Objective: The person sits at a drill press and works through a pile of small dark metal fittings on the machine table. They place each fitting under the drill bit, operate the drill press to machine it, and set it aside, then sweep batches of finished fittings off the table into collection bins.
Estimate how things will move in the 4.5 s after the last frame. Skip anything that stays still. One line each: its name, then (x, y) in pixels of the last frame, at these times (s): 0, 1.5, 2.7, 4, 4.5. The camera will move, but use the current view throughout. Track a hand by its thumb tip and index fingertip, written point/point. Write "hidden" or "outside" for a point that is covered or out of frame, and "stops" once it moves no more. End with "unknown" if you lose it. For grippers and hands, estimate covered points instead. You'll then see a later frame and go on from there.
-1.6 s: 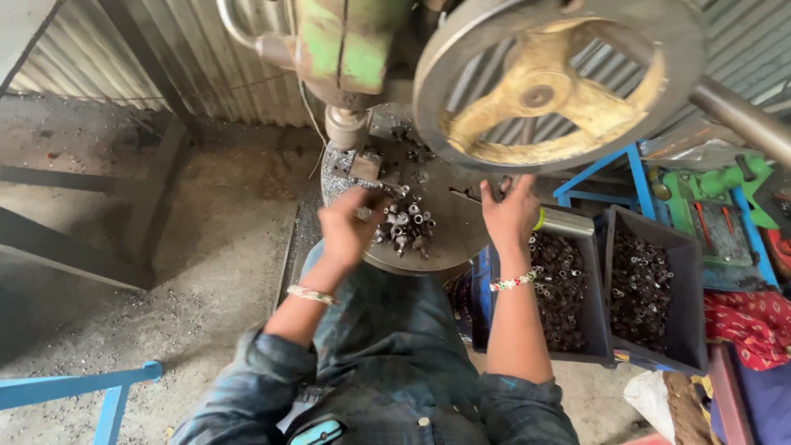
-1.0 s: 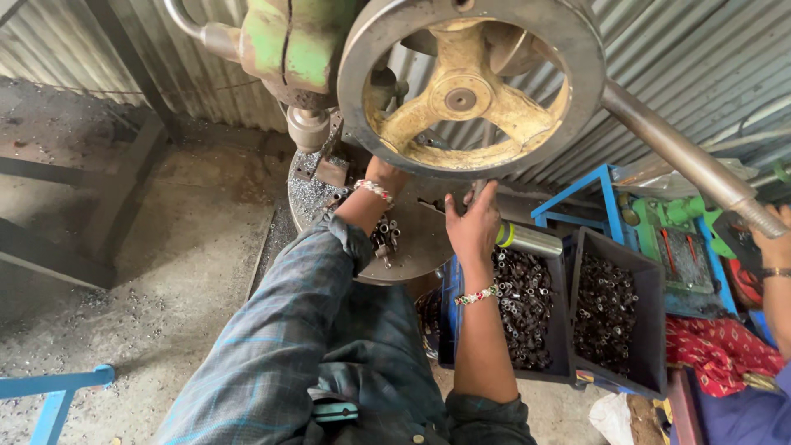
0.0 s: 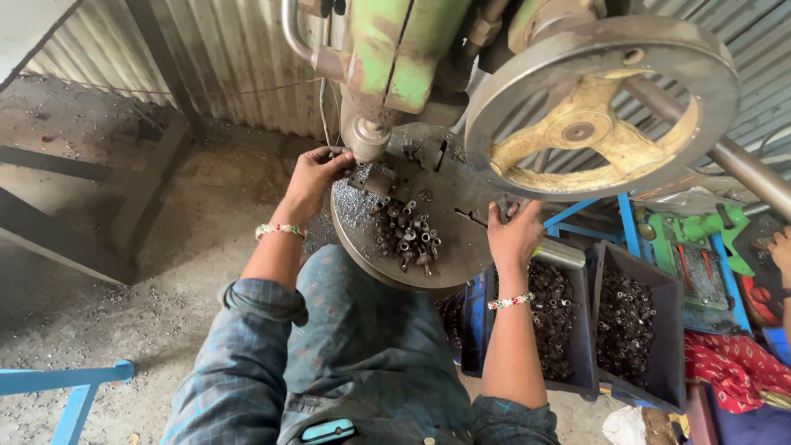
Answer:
small dark metal fitting: (345, 161) (342, 166) (259, 119) hidden hidden
left hand: (349, 154)/(352, 154) (340, 147)/(335, 157) (241, 106)/(252, 115) (456, 153)/(446, 140) (352, 192)/(346, 176)
right hand: (492, 206)/(525, 197) (487, 209)/(523, 201) (490, 221)/(525, 215) (487, 209)/(520, 202) (492, 209)/(528, 201)

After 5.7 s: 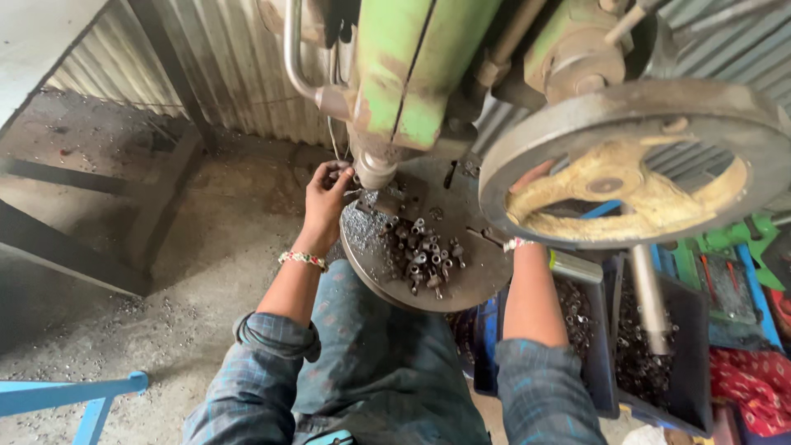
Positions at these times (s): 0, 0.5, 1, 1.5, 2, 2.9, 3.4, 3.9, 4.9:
steel spoked drill feed lever: (587, 155) (547, 168) (553, 179) (589, 155) (546, 187) (540, 175) (549, 167) (554, 183) (554, 197)
small dark metal fitting: (347, 178) (324, 176) (346, 179) (353, 186) (348, 184) hidden hidden hidden hidden
small dark metal fitting: hidden hidden hidden hidden hidden hidden (412, 208) (346, 180) (347, 176)
left hand: (349, 173)/(352, 170) (326, 168)/(324, 172) (339, 159)/(333, 173) (353, 166)/(350, 178) (339, 160)/(335, 175) (464, 265)/(467, 256) (416, 218)/(405, 212) (338, 171)/(337, 172) (347, 164)/(345, 170)
right hand: (509, 169)/(539, 157) (492, 205)/(517, 190) (500, 230)/(546, 213) (508, 176)/(540, 163) (505, 212)/(542, 194) (500, 228)/(536, 217) (503, 228)/(548, 215) (505, 228)/(540, 219) (506, 227)/(522, 227)

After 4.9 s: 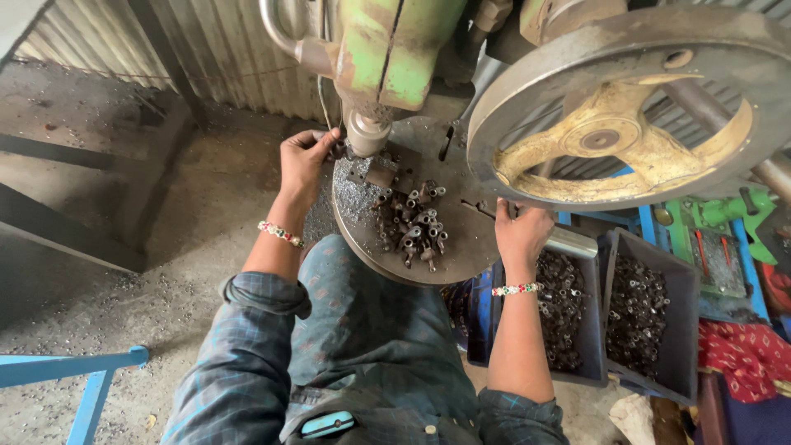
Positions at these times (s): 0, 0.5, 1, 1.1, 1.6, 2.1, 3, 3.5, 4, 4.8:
steel spoked drill feed lever: (550, 167) (552, 162) (588, 143) (587, 129) (551, 148) (543, 158) (556, 160) (541, 149) (541, 150) (556, 142)
small dark metal fitting: (339, 146) (345, 151) (344, 152) (345, 152) (333, 151) (342, 156) (294, 153) hidden hidden hidden
left hand: (338, 133)/(336, 140) (345, 134)/(347, 140) (346, 138)/(347, 140) (342, 146)/(346, 140) (326, 137)/(323, 149) (343, 138)/(341, 149) (299, 157)/(297, 158) (490, 168)/(505, 151) (497, 162)/(485, 143) (326, 124)/(321, 142)
right hand: (501, 199)/(517, 198) (500, 193)/(525, 185) (514, 104)/(551, 94) (510, 121)/(549, 113) (499, 201)/(540, 185) (496, 192)/(521, 180) (507, 212)/(534, 208) (499, 197)/(524, 188) (499, 199)/(523, 199) (505, 197)/(531, 200)

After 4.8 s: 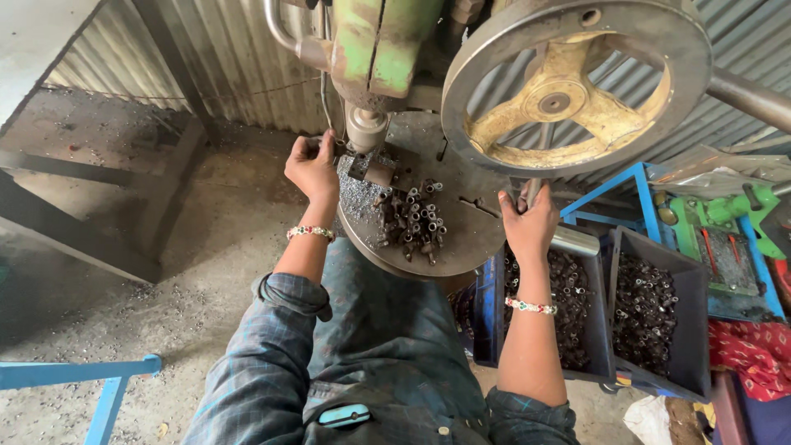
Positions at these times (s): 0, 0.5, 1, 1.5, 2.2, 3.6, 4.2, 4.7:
steel spoked drill feed lever: (545, 138) (545, 144) (537, 142) (565, 112) (542, 143) (547, 131) (538, 132) (534, 127)
small dark metal fitting: (331, 145) (339, 149) (346, 153) (345, 154) (340, 150) (319, 142) (412, 197) hidden
left hand: (328, 130)/(324, 147) (341, 140)/(329, 147) (344, 137)/(337, 145) (342, 147)/(344, 144) (331, 140)/(322, 152) (310, 125)/(317, 131) (423, 202)/(404, 202) (417, 163)/(414, 152)
right hand: (500, 193)/(525, 195) (499, 195)/(524, 194) (487, 170)/(517, 155) (498, 117)/(535, 104) (491, 198)/(531, 180) (491, 160)/(514, 152) (493, 200)/(525, 192) (493, 197)/(523, 190)

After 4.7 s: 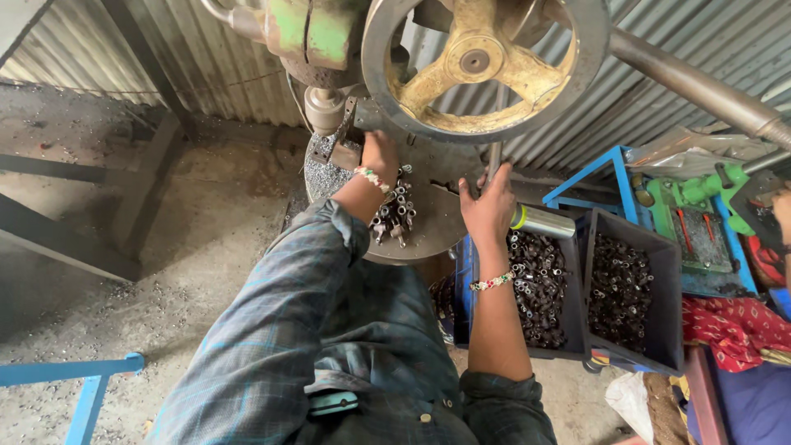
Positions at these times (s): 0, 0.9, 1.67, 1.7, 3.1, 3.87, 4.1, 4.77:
steel spoked drill feed lever: (499, 109) (513, 113) (512, 130) (512, 130) (505, 127) (506, 129) (507, 136) (534, 98)
small dark metal fitting: hidden (296, 158) (305, 135) (305, 134) (256, 119) (310, 140) (318, 146) (315, 146)
left hand: (389, 149)/(386, 138) (279, 157)/(278, 151) (303, 138)/(301, 131) (303, 137)/(301, 130) (246, 106)/(253, 113) (303, 126)/(299, 139) (313, 129)/(311, 140) (312, 122)/(315, 133)
right hand: (462, 180)/(492, 172) (467, 180)/(498, 171) (469, 180)/(497, 169) (469, 180)/(498, 168) (460, 183)/(494, 169) (460, 180)/(492, 164) (462, 181)/(495, 172) (466, 105)/(501, 94)

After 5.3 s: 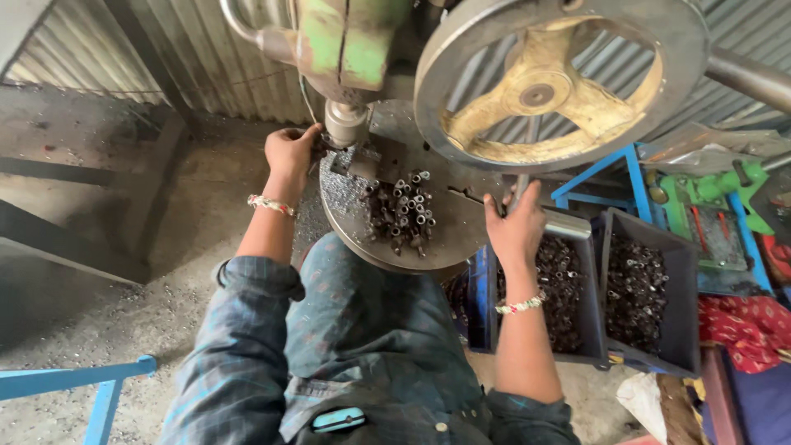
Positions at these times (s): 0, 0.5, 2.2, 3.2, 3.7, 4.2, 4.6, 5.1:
steel spoked drill feed lever: (533, 133) (530, 133) (531, 115) (527, 122) stops
bent steel side lever: (236, 25) (236, 25) (204, 38) (173, 24) stops
bunch of small dark metal fittings: (400, 210) (400, 210) (400, 210) (401, 195) (402, 202) (414, 215) (428, 201) (454, 194)
left hand: (318, 127)/(317, 139) (312, 116)/(314, 123) outside/(177, 26) (403, 203)/(365, 175) (414, 209)/(380, 188) (409, 193)/(401, 177) (388, 191)/(387, 174) (430, 243)/(416, 186)
right hand: (487, 195)/(518, 188) (485, 195)/(516, 190) (485, 182)/(521, 172) (391, 231)/(407, 169) (398, 222)/(406, 189) (401, 223)/(413, 194) (414, 193)/(421, 184) (462, 173)/(462, 168)

